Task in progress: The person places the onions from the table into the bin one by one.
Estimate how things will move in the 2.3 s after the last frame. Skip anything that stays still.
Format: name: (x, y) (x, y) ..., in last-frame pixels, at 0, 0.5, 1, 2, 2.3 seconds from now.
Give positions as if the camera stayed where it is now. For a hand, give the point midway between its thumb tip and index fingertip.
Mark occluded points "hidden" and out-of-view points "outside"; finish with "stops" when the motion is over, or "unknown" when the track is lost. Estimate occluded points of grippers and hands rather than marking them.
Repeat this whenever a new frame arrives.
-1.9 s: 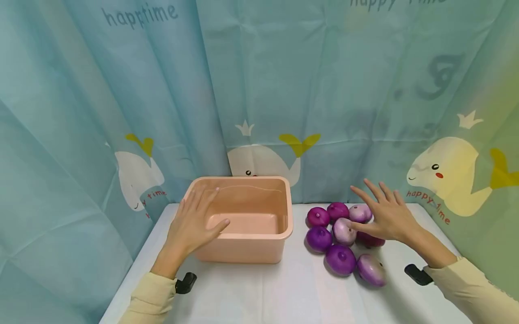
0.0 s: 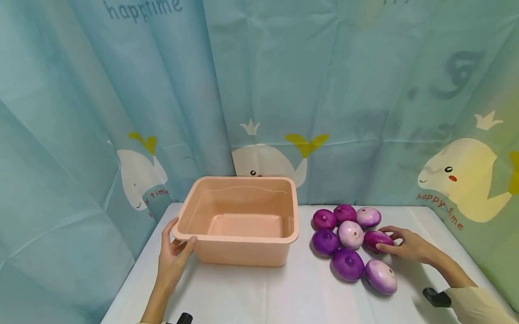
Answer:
magenta onion: (378, 241) (378, 242) (378, 218) (366, 175) (347, 170)
right hand: (379, 242) (380, 243) (379, 221) (367, 177) (348, 171)

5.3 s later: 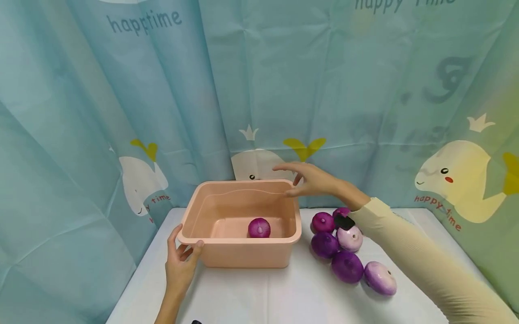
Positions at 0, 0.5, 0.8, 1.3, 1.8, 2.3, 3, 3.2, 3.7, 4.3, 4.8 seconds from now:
small pale purple onion: (367, 219) (367, 219) (367, 219) (367, 219) (368, 220) (371, 222) (373, 215) (371, 205) (357, 179) (324, 175) (280, 184)
right hand: (278, 183) (330, 190) (344, 198) (358, 213) (364, 220) (367, 221) (368, 217) (368, 207) (354, 182) (320, 176) (280, 184)

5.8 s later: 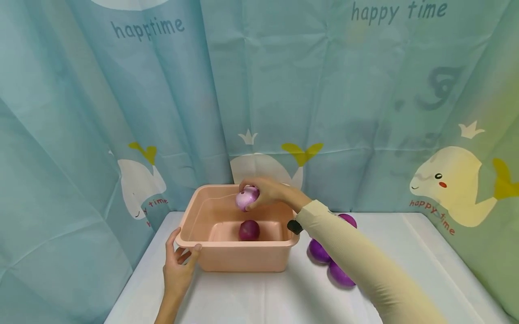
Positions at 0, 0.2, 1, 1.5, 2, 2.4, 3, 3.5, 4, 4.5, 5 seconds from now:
small pale purple onion: (247, 198) (247, 198) (226, 238) stops
large pale purple onion: (377, 282) (377, 282) (377, 282) (377, 282) (377, 282) (377, 282) (377, 282) (378, 280) (376, 272) (366, 243) (350, 211)
right hand: (243, 202) (243, 202) (243, 194) (277, 200) (330, 220) (361, 240) (377, 273) (375, 273) (373, 266) (364, 239) (348, 208)

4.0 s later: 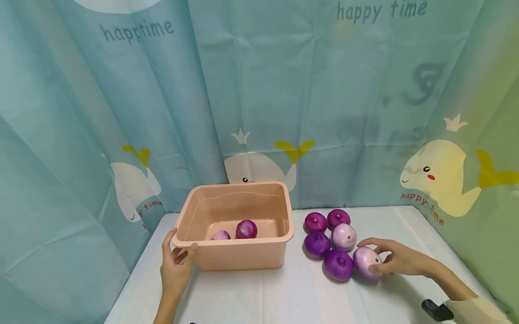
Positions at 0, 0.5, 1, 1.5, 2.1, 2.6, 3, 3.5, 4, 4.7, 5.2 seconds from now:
large pale purple onion: (367, 263) (357, 235) (341, 205) (327, 182) (291, 177) (260, 183) (243, 190) (241, 195) (222, 224) stops
right hand: (366, 259) (356, 233) (340, 203) (326, 182) (289, 177) (255, 183) (238, 192) (234, 195) (234, 192) (269, 194) (300, 199)

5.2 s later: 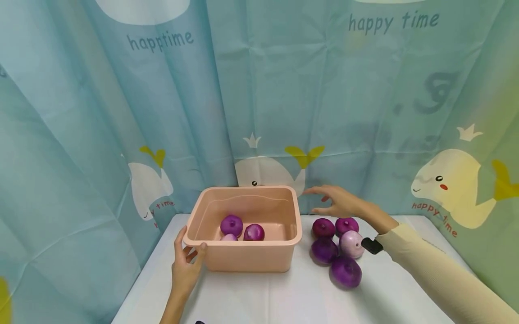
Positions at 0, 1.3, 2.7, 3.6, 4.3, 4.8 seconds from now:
round pale purple onion: (351, 244) (350, 244) (355, 233) (348, 183) (336, 173) (300, 176)
right hand: (308, 203) (350, 243) (352, 234) (347, 183) (334, 174) (296, 177)

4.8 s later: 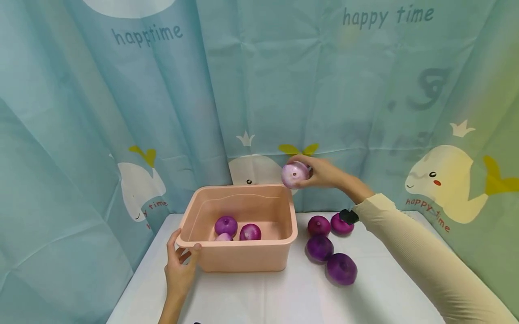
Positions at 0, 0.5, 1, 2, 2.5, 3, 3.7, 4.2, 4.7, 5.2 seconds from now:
round pale purple onion: (295, 175) (260, 186) (247, 194) (257, 222) stops
right hand: (291, 176) (256, 187) (244, 196) (251, 188) (287, 183) (327, 184) (343, 196) (342, 216) (339, 223) (339, 223)

